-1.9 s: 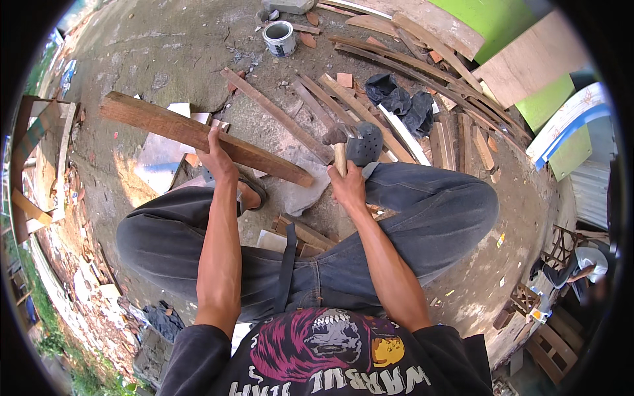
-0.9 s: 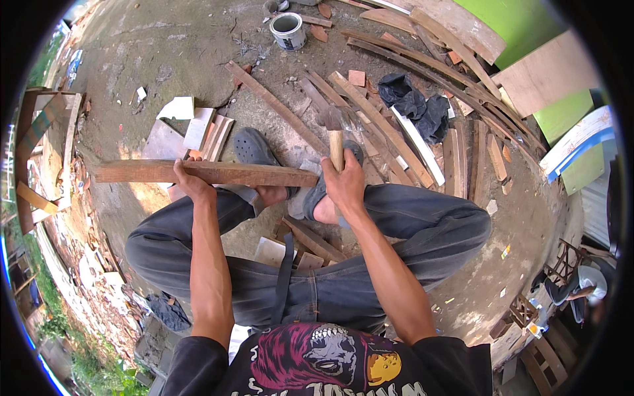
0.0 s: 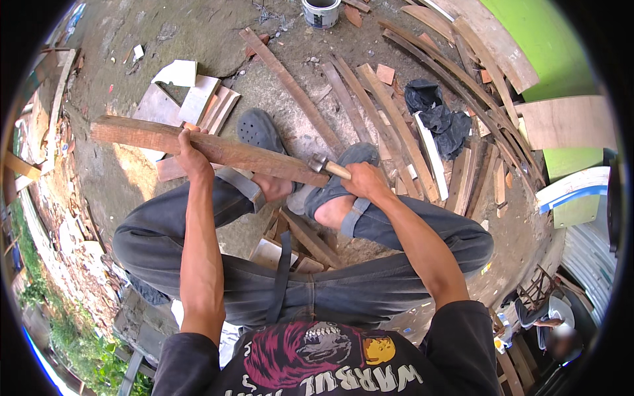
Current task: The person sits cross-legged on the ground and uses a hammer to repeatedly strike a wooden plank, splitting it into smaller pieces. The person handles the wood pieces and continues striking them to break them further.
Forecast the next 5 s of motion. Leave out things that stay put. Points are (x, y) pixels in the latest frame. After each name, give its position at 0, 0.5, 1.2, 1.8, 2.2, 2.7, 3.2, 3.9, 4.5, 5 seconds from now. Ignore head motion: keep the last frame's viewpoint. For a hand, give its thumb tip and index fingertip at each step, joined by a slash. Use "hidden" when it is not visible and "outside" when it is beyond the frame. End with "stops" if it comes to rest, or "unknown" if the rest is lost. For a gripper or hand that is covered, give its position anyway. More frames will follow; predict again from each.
long brown wooden beam: (210, 148) (173, 113) (162, 131) (172, 127) (170, 126) (172, 128) (180, 121) (234, 80) (289, 86) (285, 87)
claw hammer with wooden handle: (335, 169) (357, 129) (291, 145) (284, 155) (285, 160) (290, 156) (296, 136) (325, 139) (336, 144) (312, 151)
small square wood block: hidden hidden (272, 159) (277, 163) (275, 166) (278, 163) (279, 169) stops
left hand: (185, 131)/(188, 130) (168, 94)/(169, 90) (151, 114)/(150, 115) (151, 107)/(149, 110) (150, 108)/(151, 109) (153, 108)/(155, 110) (160, 97)/(163, 99) (233, 45)/(228, 50) (279, 114)/(272, 116) (259, 178)/(251, 158)
right hand: (344, 182)/(349, 177) (356, 156)/(369, 152) (289, 163)/(302, 163) (282, 165)/(290, 162) (287, 167)/(295, 164) (290, 166)/(298, 164) (289, 148)/(302, 149) (328, 158)/(339, 148) (338, 164)/(347, 156) (317, 170)/(326, 161)

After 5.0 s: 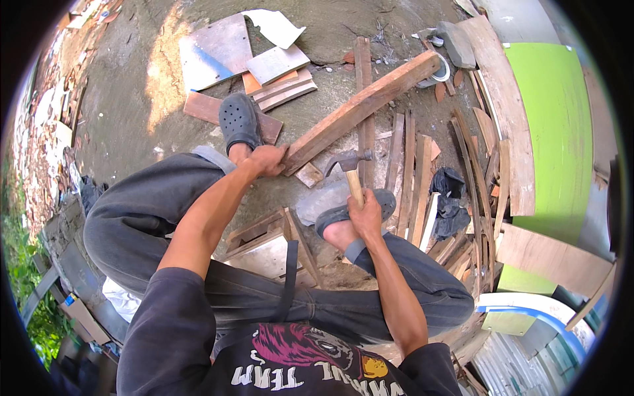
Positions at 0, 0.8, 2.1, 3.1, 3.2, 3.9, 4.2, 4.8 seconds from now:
long brown wooden beam: (357, 108) (332, 65) (332, 74) stops
claw hammer with wooden handle: (353, 178) (343, 166) (310, 132) (324, 138) (314, 141) (331, 136) (321, 148) (333, 138)
open paint can: (435, 71) (411, 42) (383, 40) stops
left hand: (283, 169)/(284, 146) (268, 122)/(271, 109) (285, 143)/(285, 109) stops
right hand: (350, 197)/(358, 193) (341, 182)/(348, 179) (302, 140)/(308, 146) (309, 140)/(314, 143) (310, 147)/(314, 150) (316, 142)/(321, 143) (318, 159)/(324, 159) (314, 143)/(319, 143)

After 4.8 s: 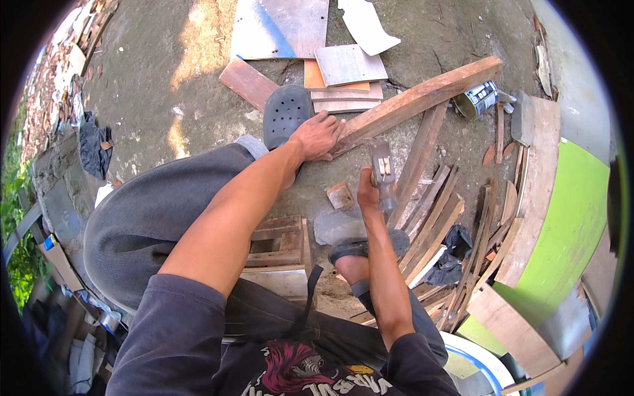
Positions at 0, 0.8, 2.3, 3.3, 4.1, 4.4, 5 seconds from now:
claw hammer with wooden handle: (381, 173) (377, 172) (379, 177) (388, 182) (390, 176) (369, 186) (378, 186)
left hand: (330, 158)/(343, 119) (330, 159)/(344, 121) (333, 159)/(349, 119) (328, 162)/(345, 120) (325, 155)/(343, 115) (329, 155)/(347, 115) (371, 130)/(352, 113)
right hand: (361, 170)/(366, 171) (363, 174)/(368, 176) (360, 172)/(363, 176) (368, 177)/(370, 178) (366, 169)/(365, 172) (360, 187)/(363, 189) (371, 202)/(382, 199)

